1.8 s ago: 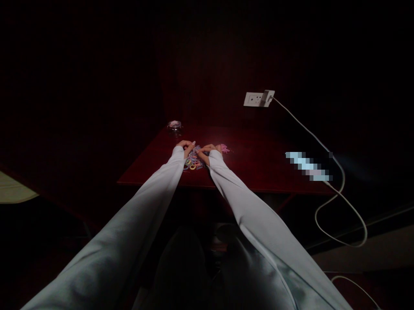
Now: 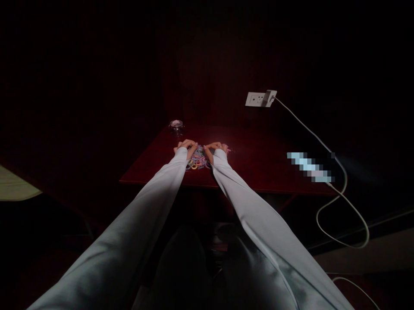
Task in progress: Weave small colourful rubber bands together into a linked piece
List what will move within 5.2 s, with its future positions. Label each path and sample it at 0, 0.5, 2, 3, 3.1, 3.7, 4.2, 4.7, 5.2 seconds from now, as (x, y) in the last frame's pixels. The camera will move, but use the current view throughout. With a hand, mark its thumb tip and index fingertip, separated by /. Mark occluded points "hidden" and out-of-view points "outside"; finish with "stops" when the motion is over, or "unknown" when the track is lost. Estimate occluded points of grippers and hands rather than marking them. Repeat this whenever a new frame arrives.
small pink rubber band: hidden hidden hidden (202, 145) (202, 144) (202, 143) (204, 145) (231, 143) hidden
left hand: (196, 143)/(197, 148) (198, 146)/(198, 150) (198, 146)/(198, 151) (194, 144)/(197, 147) (193, 143)/(196, 147) (186, 140)/(189, 144) (198, 145)/(198, 149) (183, 141)/(187, 146) (182, 143)/(186, 147)
right hand: (202, 144)/(202, 150) (202, 146)/(202, 151) (202, 142)/(203, 152) (206, 145)/(206, 152) (206, 145)/(207, 152) (215, 144)/(213, 149) (206, 143)/(206, 150) (231, 141)/(231, 145) (240, 144)/(235, 144)

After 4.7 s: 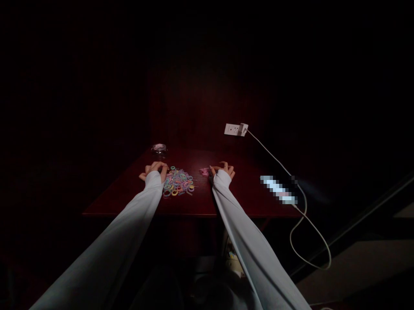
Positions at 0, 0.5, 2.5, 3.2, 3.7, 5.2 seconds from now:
left hand: (164, 165)/(167, 170) (163, 167)/(167, 171) (166, 186)/(164, 181) (163, 198)/(157, 182) (162, 200)/(155, 181) (161, 177)/(164, 176)
right hand: (211, 166)/(211, 169) (219, 169)/(215, 168) (200, 189)/(193, 180) (202, 195)/(205, 187) stops

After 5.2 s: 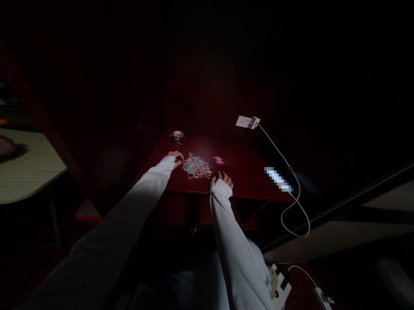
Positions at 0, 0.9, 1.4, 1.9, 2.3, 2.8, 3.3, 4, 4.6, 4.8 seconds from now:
left hand: (180, 162)/(182, 161) (182, 164)/(182, 163) (183, 164)/(181, 163) (183, 161)/(179, 161) (186, 159)/(182, 159) (193, 157)/(190, 158) (196, 156)/(193, 157) (195, 156)/(197, 155) (200, 155)/(197, 157) (200, 154)/(196, 157)
right hand: (215, 178)/(217, 171) (214, 177)/(216, 171) (214, 178)/(215, 172) (213, 178)/(215, 171) (211, 179)/(214, 172) (208, 162)/(203, 159) (198, 162)/(197, 160) (200, 161)/(198, 160) (196, 161)/(195, 162) (196, 163)/(196, 163)

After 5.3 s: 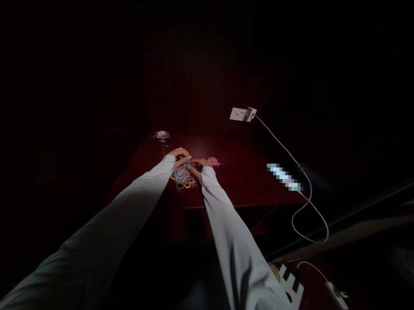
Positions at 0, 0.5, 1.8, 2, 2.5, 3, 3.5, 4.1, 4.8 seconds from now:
small pink rubber band: hidden hidden hidden hidden hidden hidden (192, 161) (212, 155) hidden
left hand: (191, 157)/(187, 160) (190, 155)/(185, 158) (192, 155)/(187, 160) (192, 156)/(186, 160) (186, 154)/(184, 158) (178, 147)/(177, 150) (190, 155)/(187, 159) (181, 152)/(180, 155) (173, 153)/(172, 155)
right hand: (187, 166)/(187, 162) (189, 167)/(188, 167) (190, 165)/(189, 167) (190, 165)/(189, 167) (191, 166)/(191, 169) (192, 166)/(191, 169) (191, 163)/(190, 165) (213, 158)/(212, 159) (220, 159)/(219, 160)

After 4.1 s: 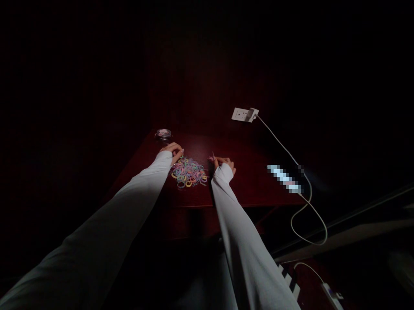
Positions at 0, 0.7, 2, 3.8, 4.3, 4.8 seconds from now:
left hand: (182, 151)/(181, 154) (175, 152)/(173, 154) (189, 169)/(186, 161) (183, 153)/(182, 154) (183, 159)/(181, 159) (181, 160)/(183, 159)
right hand: (214, 158)/(213, 159) (221, 159)/(220, 159) (208, 161)/(204, 162) unknown

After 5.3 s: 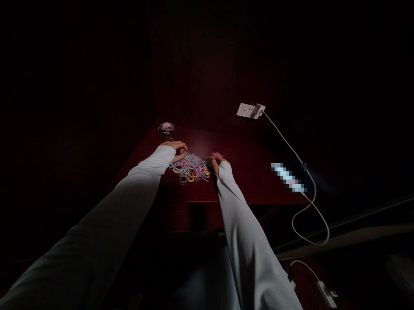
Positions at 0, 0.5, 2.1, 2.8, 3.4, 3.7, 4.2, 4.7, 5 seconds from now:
left hand: (184, 153)/(186, 152) (184, 154)/(185, 152) (199, 170)/(198, 165) (195, 158)/(194, 157) (194, 154)/(193, 154) (191, 155)/(191, 154) (191, 156)/(196, 154) (192, 156)/(195, 156) (196, 157)/(197, 157)
right hand: (210, 157)/(207, 159) (210, 157)/(207, 159) (214, 151)/(209, 159) (213, 157)/(209, 163) (210, 154)/(204, 162) (207, 157)/(204, 162) (195, 169)/(195, 167) (195, 167)/(194, 166) (196, 165)/(196, 165)

